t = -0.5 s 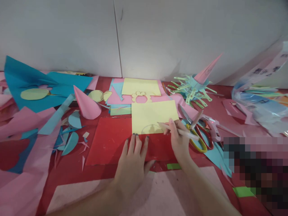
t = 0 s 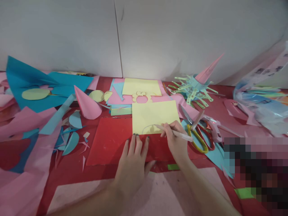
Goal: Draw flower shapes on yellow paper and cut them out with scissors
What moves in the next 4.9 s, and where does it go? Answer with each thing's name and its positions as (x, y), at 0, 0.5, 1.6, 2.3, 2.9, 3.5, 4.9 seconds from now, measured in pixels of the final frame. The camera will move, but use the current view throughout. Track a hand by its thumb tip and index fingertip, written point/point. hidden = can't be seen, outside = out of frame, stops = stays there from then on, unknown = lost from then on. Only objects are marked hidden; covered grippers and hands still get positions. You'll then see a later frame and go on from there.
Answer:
white pen: (174, 132) (174, 132) (171, 133) (169, 134) (166, 135) (166, 135) (173, 133)
right hand: (166, 124)/(167, 133) (166, 124)/(166, 133) (162, 125)/(164, 134) (160, 127)/(160, 134) (156, 128)/(159, 136) (157, 128)/(159, 135) (164, 125)/(165, 133)

